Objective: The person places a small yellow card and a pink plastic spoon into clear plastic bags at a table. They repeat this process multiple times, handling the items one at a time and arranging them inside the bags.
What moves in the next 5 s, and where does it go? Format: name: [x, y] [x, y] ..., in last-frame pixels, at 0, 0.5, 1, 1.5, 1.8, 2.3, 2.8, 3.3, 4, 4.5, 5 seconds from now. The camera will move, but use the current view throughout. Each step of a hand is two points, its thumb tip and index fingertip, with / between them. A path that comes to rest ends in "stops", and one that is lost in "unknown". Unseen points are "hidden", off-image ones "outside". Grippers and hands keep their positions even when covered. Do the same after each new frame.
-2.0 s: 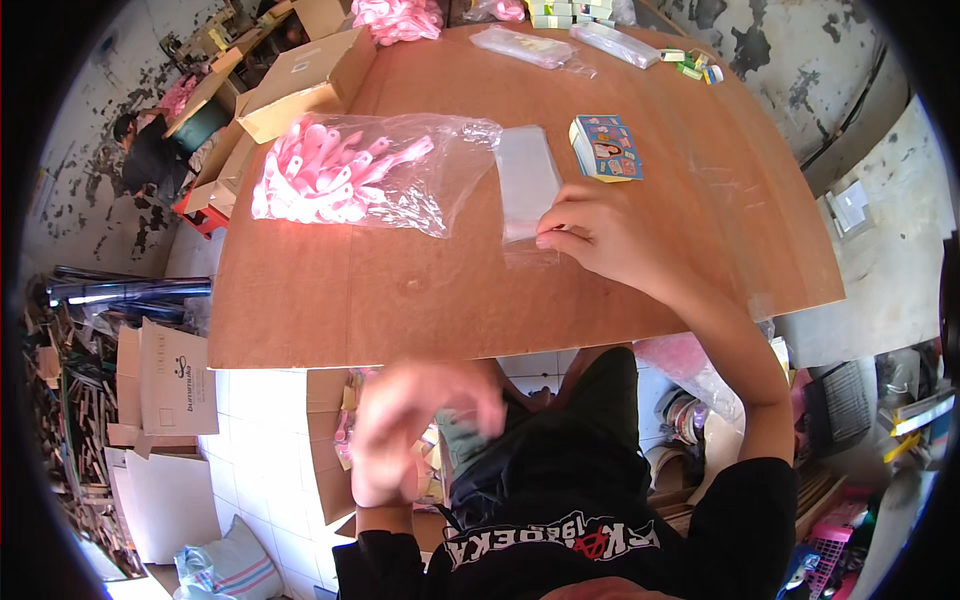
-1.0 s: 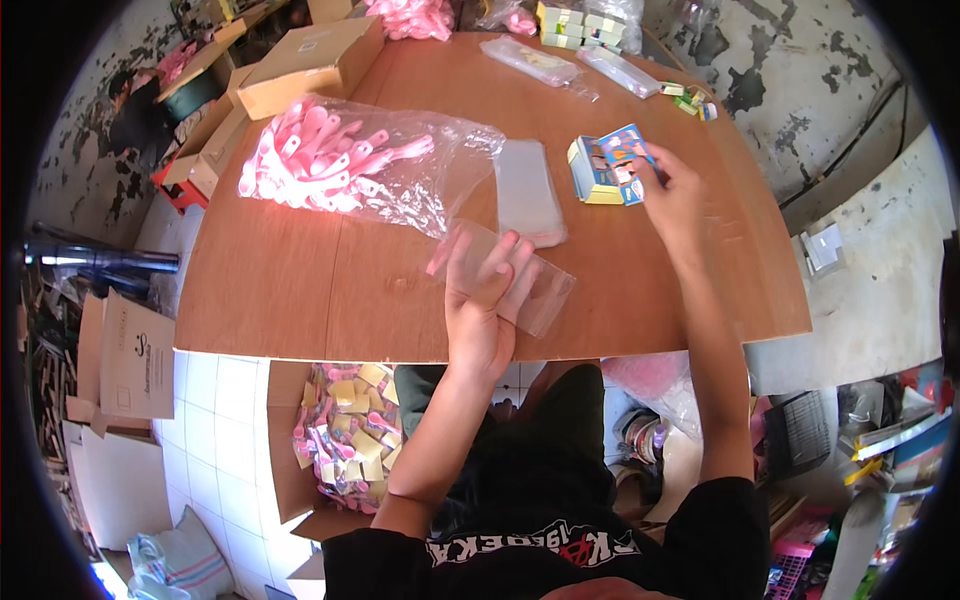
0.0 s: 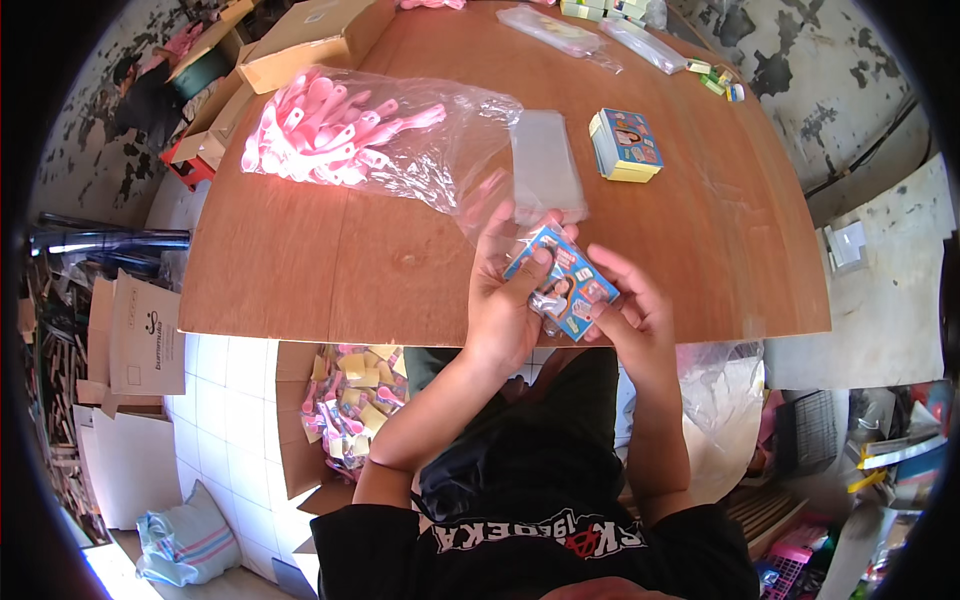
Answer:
small clear plastic bag: [528, 258] [541, 259] [538, 261] [543, 280] [542, 284] [454, 297] [464, 284] [458, 270] [476, 265] [500, 265] [616, 185]
blue printed card with yellow back: [561, 282] [566, 275] [559, 265] [559, 295] [530, 275] [399, 273] [412, 271] [399, 252] [424, 246] [457, 254] [548, 223]
pink plastic spoon: hidden hidden hidden hidden hidden [397, 125] [409, 121] [485, 140] [545, 288] [520, 277] [590, 197]
left hand: [543, 251]/[513, 202] [555, 255]/[528, 209] [580, 289]/[580, 247] [533, 268]/[539, 225] [542, 277]/[556, 238] [417, 269]/[440, 248] [418, 267]/[433, 249] [426, 242]/[440, 225] [444, 237]/[452, 215] [488, 242]/[499, 231] [495, 229]/[542, 216]
right hand: [591, 303]/[592, 254] [600, 315]/[605, 269] [589, 297]/[597, 279] [580, 307]/[569, 294] [572, 304]/[571, 305] [552, 327]/[544, 313] [439, 120]/[426, 97] [539, 166]/[537, 150] [592, 318]/[591, 286] [571, 316]/[573, 241] [711, 146]/[696, 126]

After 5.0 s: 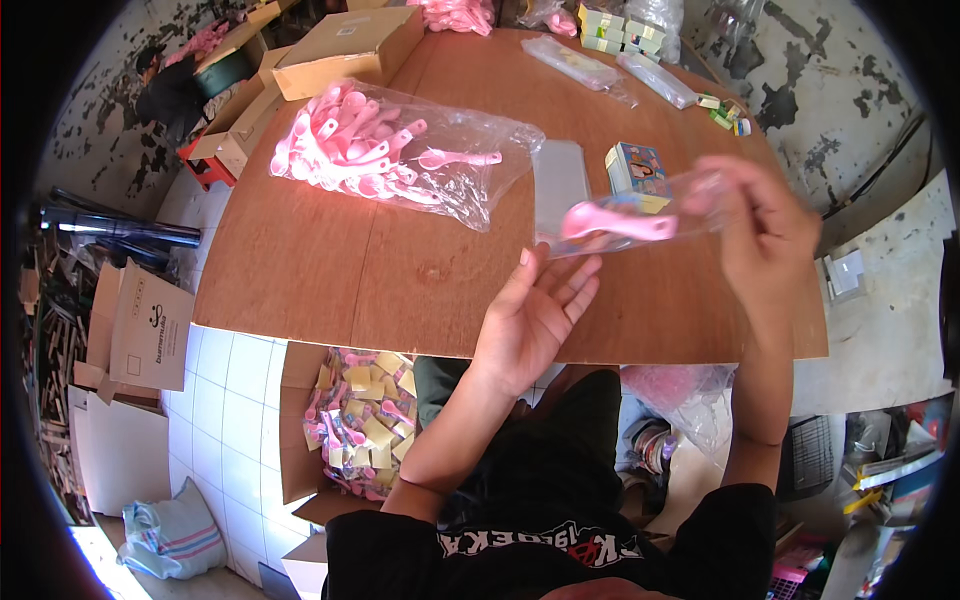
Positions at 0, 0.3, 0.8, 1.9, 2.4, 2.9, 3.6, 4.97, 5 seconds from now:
small clear plastic bag: [633, 214] [653, 205] [589, 299] [583, 307] [581, 304] [572, 290] [564, 274] [561, 312] [563, 310]
blue printed card with yellow back: [578, 244] [576, 283] [571, 354] [551, 369] [553, 352] [554, 333] [560, 297] [552, 330] [553, 328]
pink plastic spoon: [618, 223] [639, 212] [591, 310] [577, 333] [585, 325] [579, 297] [583, 265] [582, 292] [585, 290]
left hand: [520, 249]/[561, 241] [515, 288]/[476, 236] [578, 261]/[588, 248] [553, 284]/[567, 260] [552, 276]/[564, 252] [544, 254]/[549, 236] [584, 281]/[571, 220] [525, 275]/[538, 271] [531, 276]/[542, 271]
right hand: [716, 182]/[704, 164] [705, 159]/[703, 151] [633, 237]/[632, 229] [734, 202]/[723, 204] [750, 204]/[747, 197] [747, 195]/[733, 173] [594, 253]/[584, 238] [614, 298]/[593, 295] [612, 301]/[595, 297]

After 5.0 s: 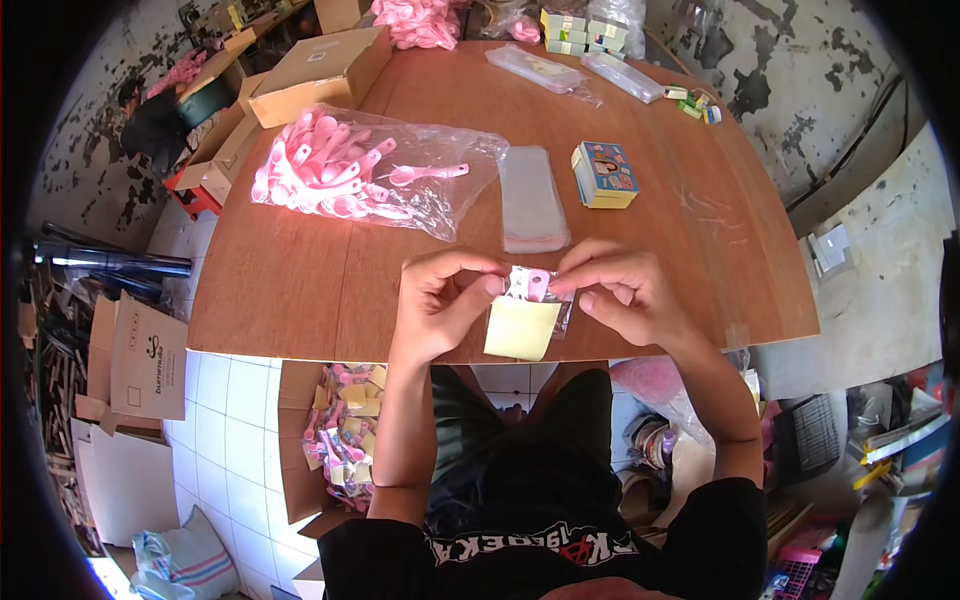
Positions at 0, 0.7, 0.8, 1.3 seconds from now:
small clear plastic bag: [528, 309] [506, 368] [488, 391] [338, 434]
blue printed card with yellow back: [521, 327] [504, 387] [487, 407] hidden
pink plastic spoon: [535, 285] [511, 342] [494, 367] hidden
left hand: [496, 279]/[505, 273] [481, 384]/[477, 320] [465, 405]/[466, 351] [378, 444]/[367, 424]
right hand: [577, 296]/[558, 293] [525, 373]/[526, 322] [529, 387]/[517, 335] [547, 240]/[546, 226]

